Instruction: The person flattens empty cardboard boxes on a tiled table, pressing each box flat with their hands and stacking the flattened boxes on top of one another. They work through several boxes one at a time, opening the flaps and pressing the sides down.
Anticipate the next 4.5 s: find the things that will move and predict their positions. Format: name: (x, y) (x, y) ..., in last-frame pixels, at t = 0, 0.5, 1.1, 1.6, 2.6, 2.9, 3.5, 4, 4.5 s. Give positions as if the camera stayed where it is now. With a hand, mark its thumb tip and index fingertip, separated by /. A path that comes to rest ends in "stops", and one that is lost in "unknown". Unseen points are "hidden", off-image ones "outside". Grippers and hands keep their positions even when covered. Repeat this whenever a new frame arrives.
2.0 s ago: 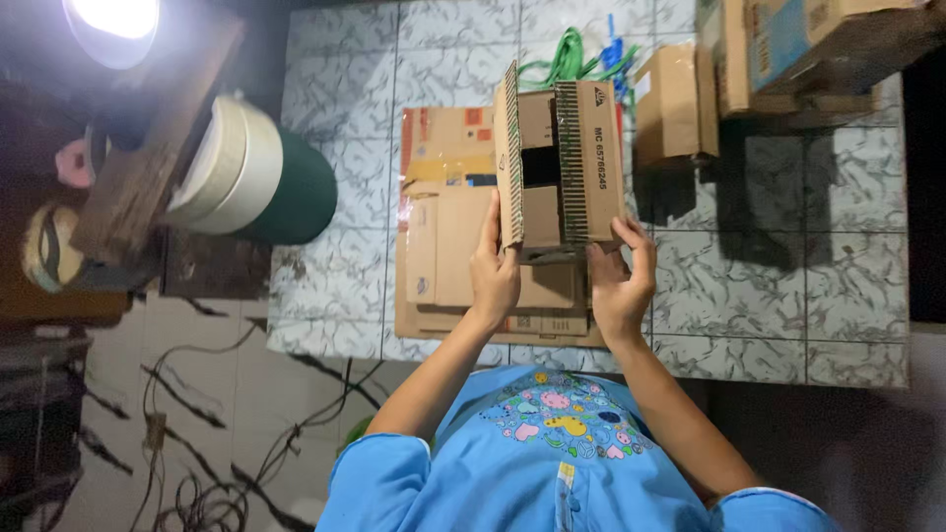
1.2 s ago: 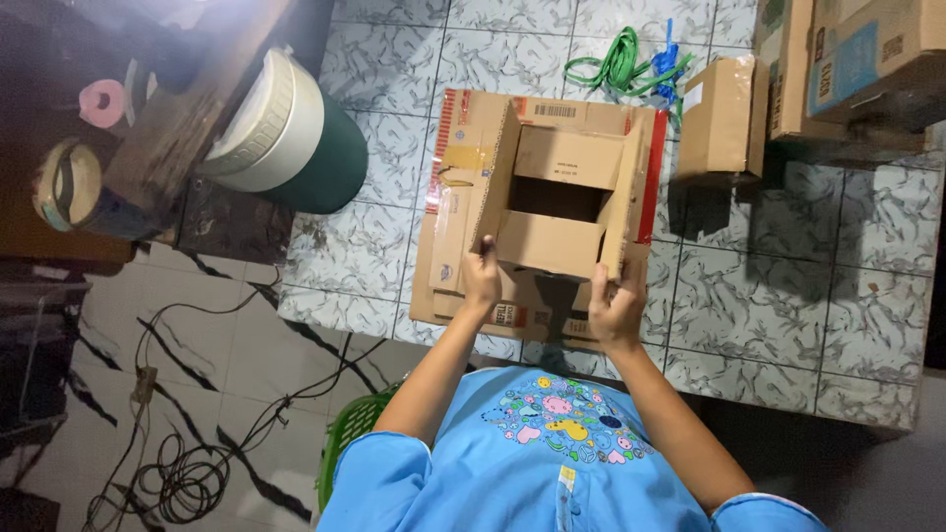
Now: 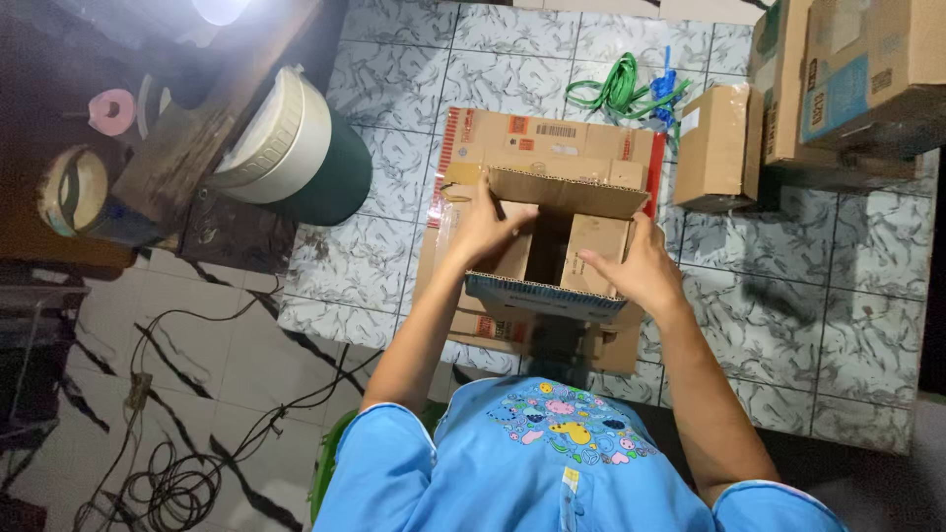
Royal Gold cardboard box with striped edges: (556, 244) (551, 246) (548, 256) (565, 246) (546, 222) (548, 225) (518, 220) (538, 212) (536, 218)
left hand: (533, 211)/(481, 168) (530, 246)/(474, 174) (482, 234)/(489, 188) (480, 215)/(503, 174) (456, 216)/(470, 209) (454, 208)/(470, 200) (546, 214)/(514, 163) (549, 213)/(521, 170) (594, 296)/(595, 222)
right hand: (582, 256)/(640, 208) (555, 262)/(642, 199) (607, 245)/(628, 210) (665, 239)/(671, 200) (624, 240)/(636, 226) (611, 248)/(636, 235) (595, 258)/(590, 262) (632, 267)/(609, 258) (616, 267)/(602, 252)

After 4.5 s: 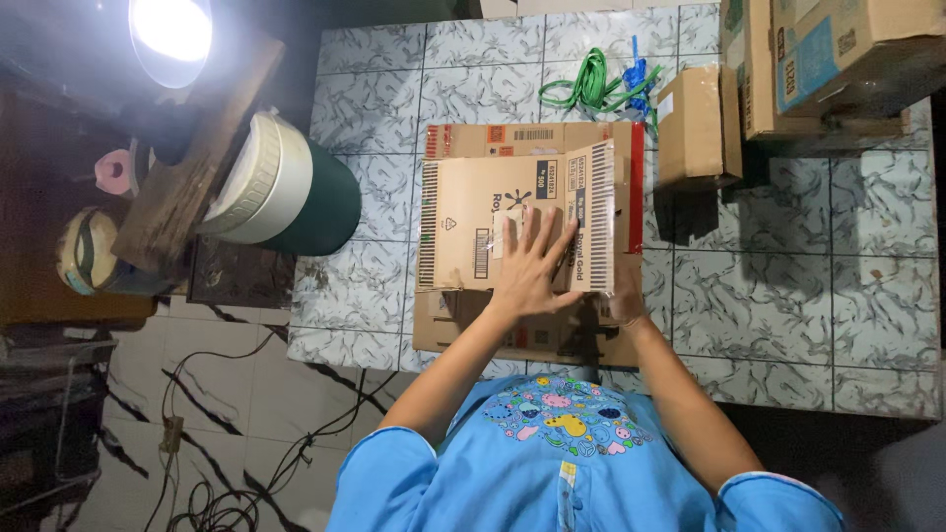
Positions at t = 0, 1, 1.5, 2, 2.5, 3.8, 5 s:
Royal Gold cardboard box with striped edges: (517, 222) (524, 231) (521, 234) (516, 246) stops
left hand: (583, 293)/(573, 220) (580, 301)/(575, 227) (578, 303)/(571, 227) (587, 332)/(570, 246) (527, 321)/(557, 280) (504, 250)/(491, 217) (502, 249)/(485, 212)
right hand: (606, 260)/(591, 246) (605, 184)/(581, 195) (612, 179)/(595, 185) (583, 176)/(598, 161) (577, 195)/(590, 184) (540, 250)/(566, 212) (538, 250)/(567, 211)

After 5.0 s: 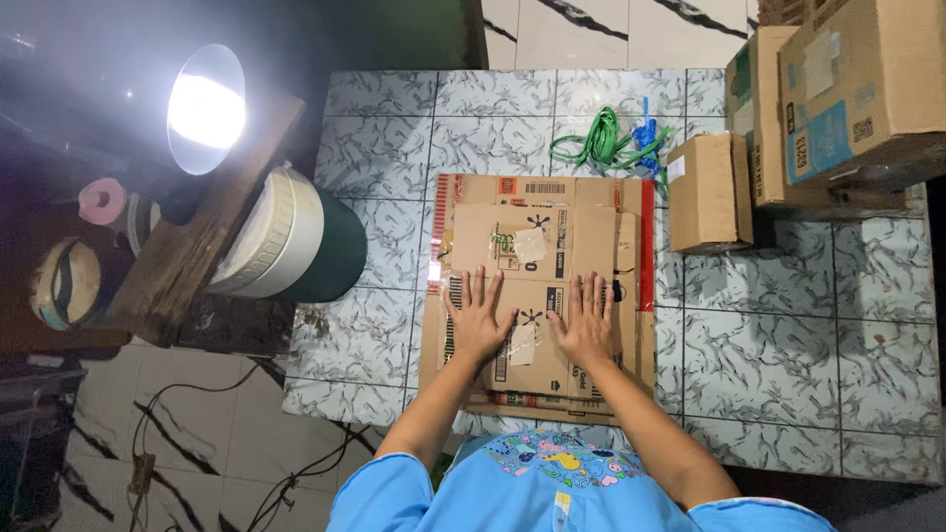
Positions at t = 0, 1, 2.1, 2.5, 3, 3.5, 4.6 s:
Royal Gold cardboard box with striped edges: (532, 300) (528, 293) (487, 291) stops
cardboard box with blue label: (860, 95) (860, 95) (860, 95) (860, 95) (860, 95) (899, 62) (909, 37)
strip of clear tape: hidden hidden (650, 336) (709, 325) (813, 233) hidden hidden
left hand: (514, 310)/(498, 272) (515, 313)/(499, 275) (603, 358)/(600, 327) (665, 327)/(668, 303) (778, 233)/(782, 210) (877, 131)/(867, 84) (889, 121)/(861, 62)
right hand: (550, 313)/(580, 274) (551, 314)/(579, 276) (667, 346)/(659, 335) (764, 331)/(757, 318) (851, 255)/(844, 244) outside outside

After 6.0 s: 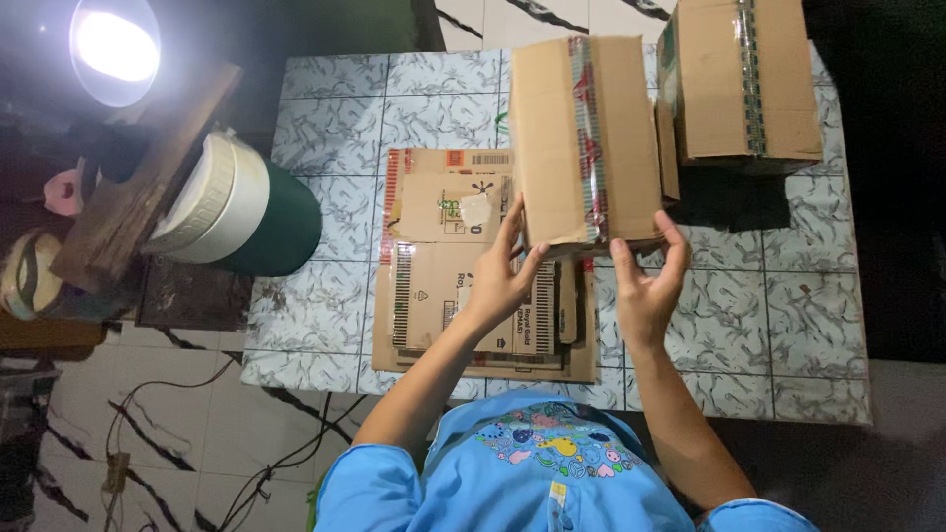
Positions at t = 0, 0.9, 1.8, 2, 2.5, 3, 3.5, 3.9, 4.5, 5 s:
cardboard box with blue label: (585, 145) (493, 219) (491, 245) (493, 240) (493, 241) (494, 239) (495, 244) (490, 246) (489, 244) (499, 243)
left hand: (544, 244)/(517, 192) (450, 323)/(426, 279) (452, 329)/(420, 286) (461, 325)/(425, 269) (497, 333)/(473, 264) (500, 321)/(478, 268) (452, 329)/(438, 272) (427, 323)/(412, 280) (392, 310)/(404, 286) (431, 293)/(435, 280)
right hand: (616, 243)/(655, 214) (523, 316)/(544, 282) (488, 332)/(524, 288) (479, 316)/(519, 271) (494, 300)/(528, 264) (504, 295)/(532, 265) (525, 290)/(536, 267) (536, 288)/(542, 267) (548, 288)/(553, 276) (567, 272)/(575, 259)

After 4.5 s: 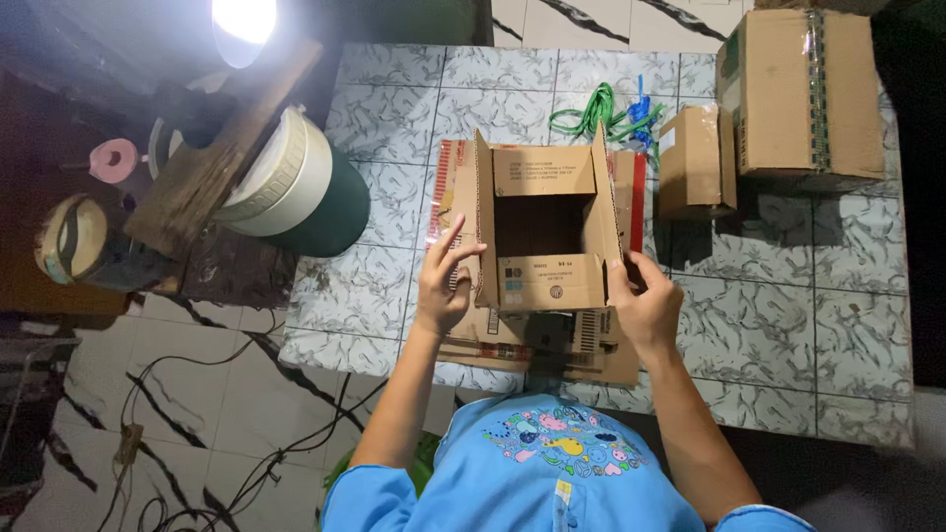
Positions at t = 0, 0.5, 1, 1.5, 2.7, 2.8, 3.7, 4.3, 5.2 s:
cardboard box with blue label: (544, 229) (553, 229) (556, 235) (566, 242) (567, 251) (566, 253) (570, 240) (561, 243) (569, 234)
left hand: (460, 274)/(477, 250) (500, 260)/(508, 246) (546, 292)/(562, 285) (573, 320)/(589, 298) (526, 289)/(502, 202) (524, 289)/(504, 204) (467, 253)/(459, 212) (447, 237)/(446, 221) (455, 231)/(456, 203)
right hand: (617, 263)/(619, 254) (635, 249)/(642, 239) (649, 203)/(646, 194) (624, 183)/(666, 164) (580, 265)/(650, 191) (586, 263)/(647, 191) (666, 241)/(672, 206) (666, 256)/(670, 226) (658, 288)/(687, 249)

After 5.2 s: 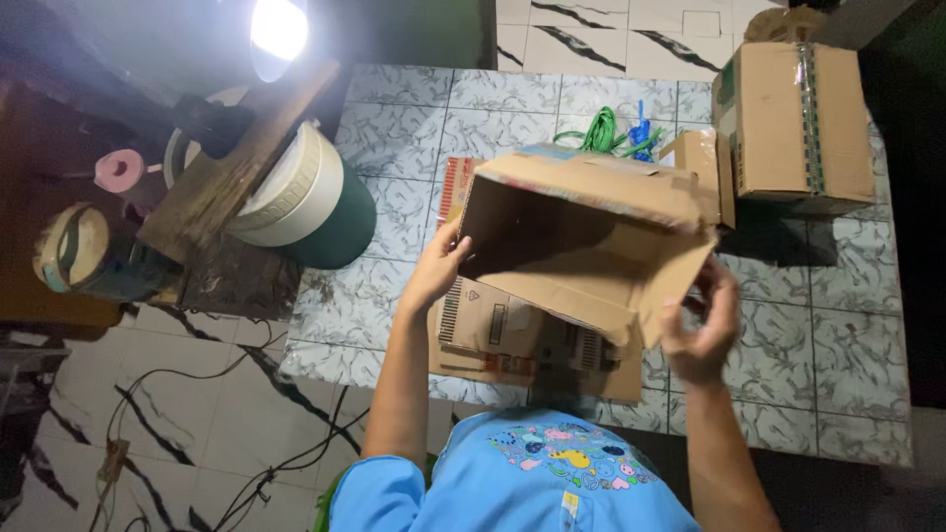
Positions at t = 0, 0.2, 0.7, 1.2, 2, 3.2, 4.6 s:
cardboard box with blue label: (584, 244) (569, 240) (542, 239) (543, 238) (518, 239) (534, 241) (529, 244)
left hand: (470, 240)/(471, 213) (469, 251)/(471, 217) (447, 241)/(450, 224) (457, 264)/(440, 249) (442, 246)/(431, 216) (599, 320)/(593, 260) (600, 322)/(580, 263)
right hand: (672, 296)/(699, 258) (623, 322)/(671, 269) (549, 352)/(561, 310) (553, 337)/(554, 311) (619, 281)/(626, 269) (657, 273)/(638, 268) (626, 334)/(614, 326)

